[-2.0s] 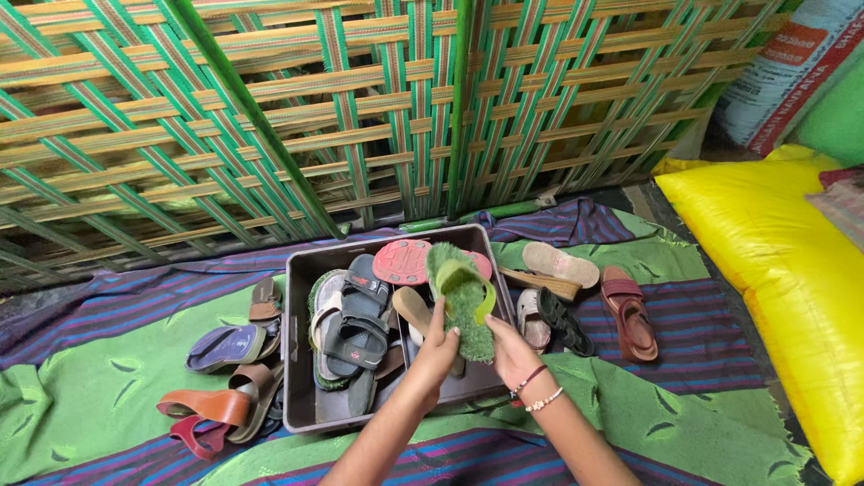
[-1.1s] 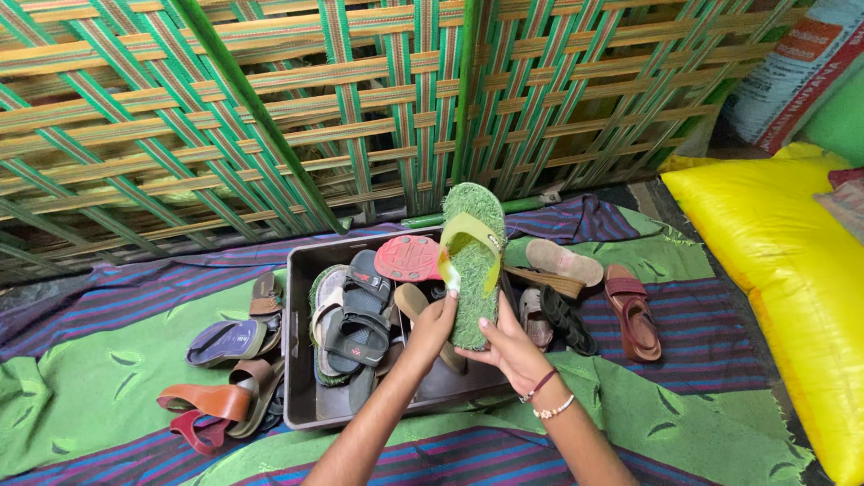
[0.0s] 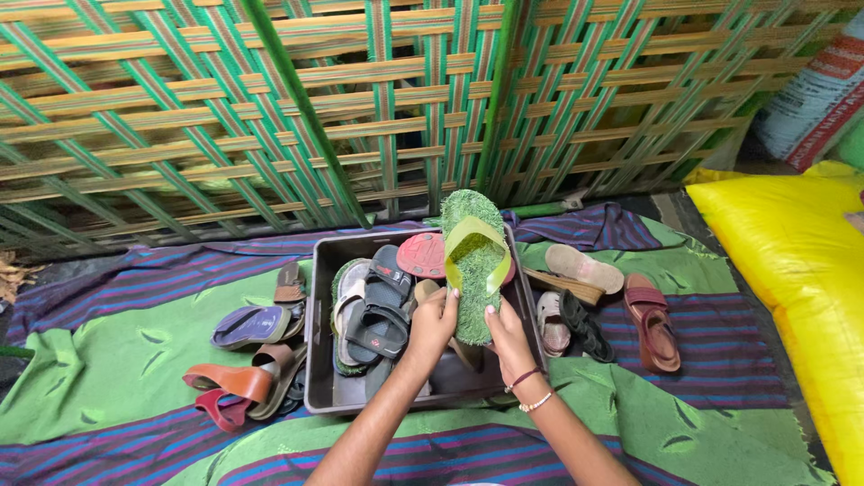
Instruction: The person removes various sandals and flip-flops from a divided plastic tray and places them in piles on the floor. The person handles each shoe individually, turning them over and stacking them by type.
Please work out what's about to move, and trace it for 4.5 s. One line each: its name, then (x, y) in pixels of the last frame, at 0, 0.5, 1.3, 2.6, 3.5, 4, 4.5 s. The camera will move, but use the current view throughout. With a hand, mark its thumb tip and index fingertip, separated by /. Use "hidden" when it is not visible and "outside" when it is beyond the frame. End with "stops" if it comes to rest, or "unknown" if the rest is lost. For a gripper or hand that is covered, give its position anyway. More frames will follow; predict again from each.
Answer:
green grass-textured flip-flop: (475, 266) (439, 265) (386, 270) (282, 289) (254, 327) (229, 328) (250, 339)
left hand: (455, 291)/(458, 299) (422, 294)/(425, 296) (368, 303)/(373, 308) (246, 331)/(266, 328) (251, 343)/(247, 331) (266, 326)/(253, 309) (300, 313)/(289, 293)
right hand: (488, 308)/(482, 289) (455, 307)/(449, 288) (409, 312)/(403, 296) (317, 326)/(311, 323) (367, 313)/(362, 301) (391, 301)/(385, 290) (429, 304)/(425, 296)

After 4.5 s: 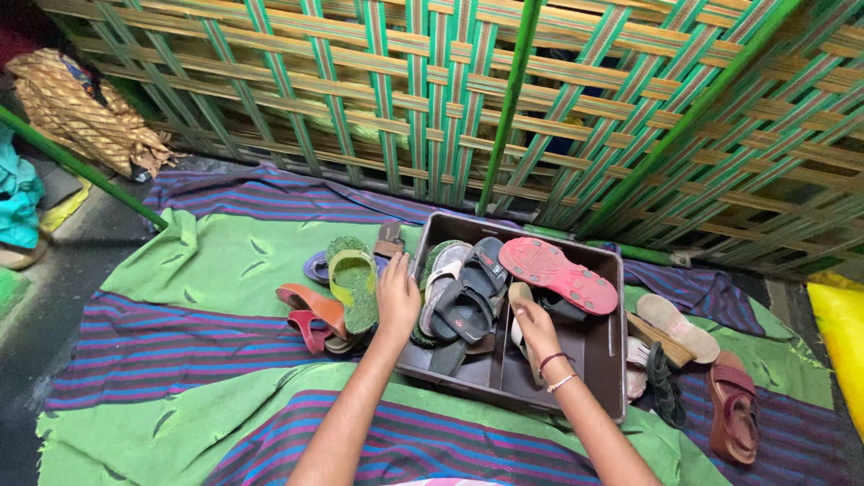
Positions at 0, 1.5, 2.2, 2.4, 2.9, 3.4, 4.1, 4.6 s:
dark grey strap sandal with red sole: (471, 292) (475, 287) (480, 296) (483, 301) (499, 281) (510, 281) (520, 267) (528, 269)
left hand: (410, 277)/(405, 255) (450, 307)/(433, 296) (462, 307)/(455, 301) (465, 307)/(459, 307) (476, 296)/(471, 287) (483, 296)/(482, 290) (508, 308)/(511, 312) (506, 309)/(499, 303)
right hand: (517, 310)/(513, 301) (506, 330)/(501, 324) (511, 332)/(505, 325) (518, 324)/(511, 319) (506, 326)/(500, 316) (513, 323)/(498, 316) (530, 325)/(527, 301) (527, 330)/(524, 308)

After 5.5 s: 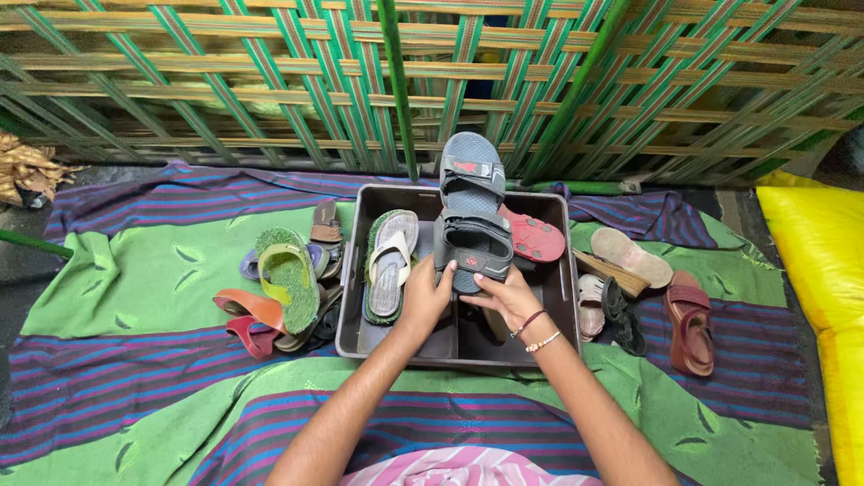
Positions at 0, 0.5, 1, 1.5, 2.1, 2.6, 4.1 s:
dark grey strap sandal with red sole: (474, 212) (490, 205) (517, 209) (560, 220) (618, 240) (648, 255) (623, 273)
left hand: (452, 264)/(449, 253) (468, 256)/(466, 244) (492, 261)/(490, 248) (536, 268)/(531, 257) (590, 284)/(585, 269) (626, 296)/(618, 280) (553, 278)/(548, 243)
right hand: (477, 277)/(477, 257) (490, 271)/(492, 248) (515, 275)/(519, 252) (552, 286)/(559, 265) (602, 304)/(608, 286) (633, 312)/(638, 296) (630, 301)/(632, 288)

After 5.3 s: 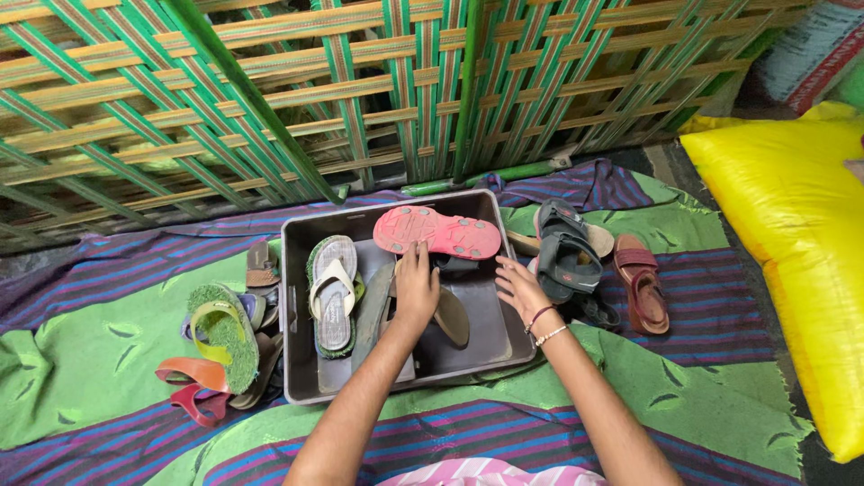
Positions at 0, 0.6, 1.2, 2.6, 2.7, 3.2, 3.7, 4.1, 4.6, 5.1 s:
dark grey strap sandal with red sole: (437, 232) (437, 232) (438, 224) (419, 225) (420, 226) (370, 247) (446, 248) (482, 241) (474, 237) (447, 245)
left hand: (435, 271)/(422, 241) (427, 279)/(416, 245) (425, 275)/(415, 240) (443, 244)/(432, 201) (429, 246)/(411, 204) (371, 251)/(326, 235) (435, 269)/(385, 242) (459, 283)/(412, 242) (439, 268)/(414, 238) (430, 284)/(423, 243)
right hand: (508, 268)/(499, 259) (493, 256)/(488, 246) (490, 255)/(487, 243) (451, 293)/(442, 275) (453, 290)/(443, 273) (452, 277)/(438, 280) (490, 243)/(456, 241) (490, 254)/(480, 246) (492, 268)/(485, 246) (473, 284)/(471, 249)

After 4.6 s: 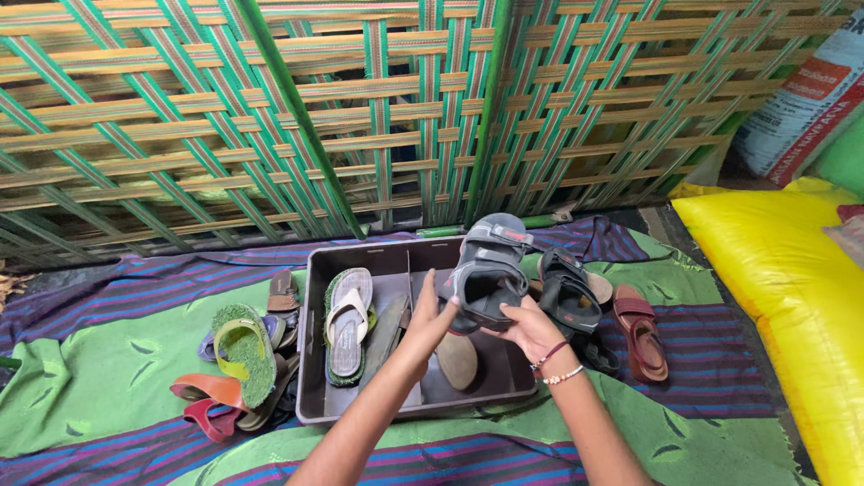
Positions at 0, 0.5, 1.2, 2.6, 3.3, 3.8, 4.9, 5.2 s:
dark grey strap sandal with red sole: (489, 273) (464, 279) (467, 285) (442, 270) (399, 279) (365, 290) (257, 307) (242, 319)
left hand: (455, 301)/(432, 274) (444, 317)/(438, 280) (441, 319)/(421, 285) (423, 317)/(410, 287) (385, 322)/(371, 298) (353, 334)/(337, 308) (241, 359)/(225, 335) (233, 359)/(216, 346)
right hand: (502, 305)/(496, 285) (485, 319)/(483, 287) (483, 313)/(462, 316) (463, 302)/(452, 304) (420, 305)/(413, 312) (385, 314)/(380, 318) (314, 325)/(305, 320) (329, 318)/(322, 316)

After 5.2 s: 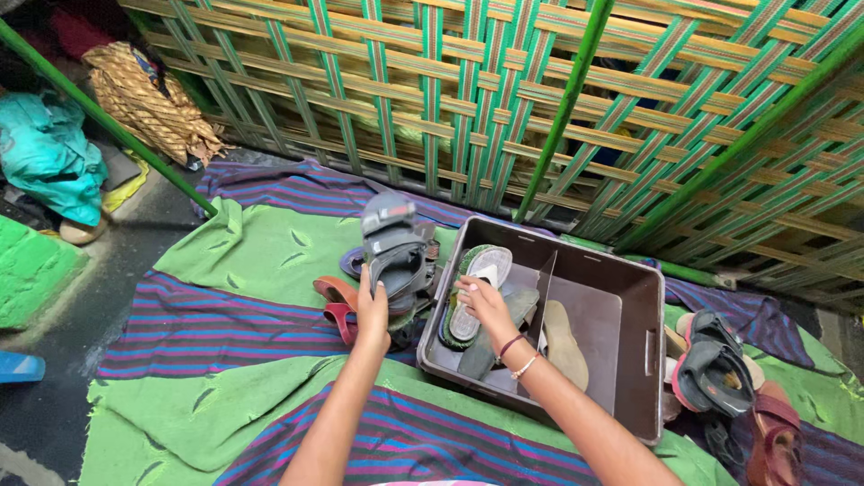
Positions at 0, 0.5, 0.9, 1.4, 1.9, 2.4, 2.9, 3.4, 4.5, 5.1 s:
white flip-flop: (483, 281) (483, 281) (483, 281) (483, 281) (484, 285) (484, 285) (488, 288) (499, 282) (560, 278) (571, 288)
left hand: (380, 283)/(368, 265) (377, 283)/(367, 270) (428, 290)/(434, 274) (466, 310)/(470, 295) (460, 326)/(472, 299) (459, 320)/(464, 291) (469, 313)/(471, 293) (477, 310)/(482, 288) (542, 302)/(537, 304) (544, 305)/(548, 314)
right hand: (473, 285)/(462, 279) (522, 291)/(512, 286) (540, 304)/(532, 299) (544, 321)/(537, 315) (538, 335)/(528, 331) (527, 347)/(526, 328) (523, 352)/(524, 328) (528, 338)/(519, 336) (563, 331)/(554, 304) (578, 339)/(564, 321)

